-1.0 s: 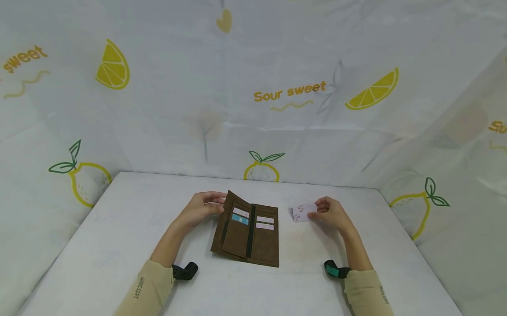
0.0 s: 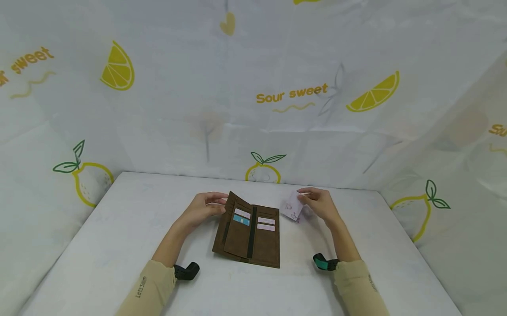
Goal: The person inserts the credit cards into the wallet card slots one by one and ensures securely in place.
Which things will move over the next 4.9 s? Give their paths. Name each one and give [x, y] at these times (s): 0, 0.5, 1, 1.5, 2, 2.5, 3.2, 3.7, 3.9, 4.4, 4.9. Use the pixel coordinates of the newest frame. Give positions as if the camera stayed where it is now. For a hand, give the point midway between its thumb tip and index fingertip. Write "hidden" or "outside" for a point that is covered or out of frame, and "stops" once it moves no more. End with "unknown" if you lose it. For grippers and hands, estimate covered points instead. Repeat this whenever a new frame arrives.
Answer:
pale pink patterned card: [293, 205] [277, 203] [270, 204] [266, 205] [267, 207] [269, 208] [270, 210] [270, 211] [270, 213] [269, 216] [269, 217]
right hand: [304, 195] [285, 192] [274, 192] [270, 193] [273, 198] [275, 203] [277, 206] [276, 210] [276, 213] [275, 217] [275, 219]

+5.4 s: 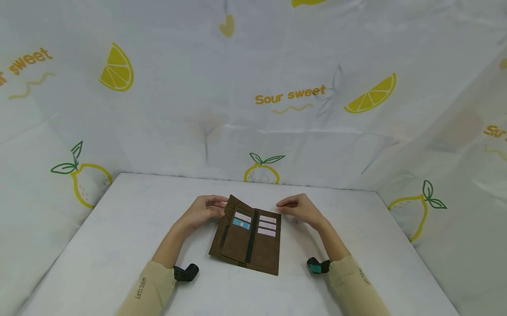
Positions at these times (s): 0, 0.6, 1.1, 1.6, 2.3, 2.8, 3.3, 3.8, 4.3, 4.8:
pale pink patterned card: [296, 218] [299, 214] [299, 214] [299, 214] [299, 215] [295, 210] [289, 203] [271, 201] [256, 198] [250, 201]
right hand: [284, 209] [314, 211] [310, 213] [308, 212] [308, 212] [305, 204] [300, 196] [283, 192] [268, 190] [260, 192]

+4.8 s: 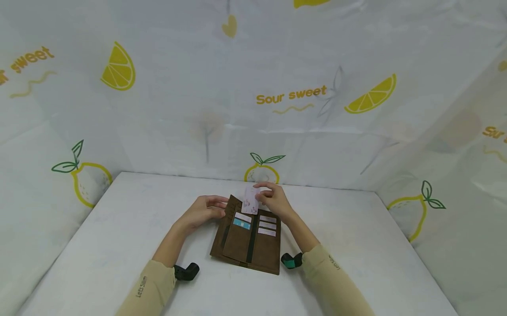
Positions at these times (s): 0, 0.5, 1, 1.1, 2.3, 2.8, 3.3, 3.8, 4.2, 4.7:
pale pink patterned card: [250, 200] [247, 202] [247, 203] [247, 203] [246, 209] [245, 210] [245, 211] [244, 212] [244, 213] [243, 218]
left hand: [232, 208] [232, 208] [232, 208] [232, 208] [232, 208] [232, 208] [232, 208] [231, 208] [230, 211] [229, 218]
right hand: [260, 192] [257, 194] [258, 197] [258, 198] [254, 210] [253, 212] [253, 213] [253, 213] [255, 208] [283, 204]

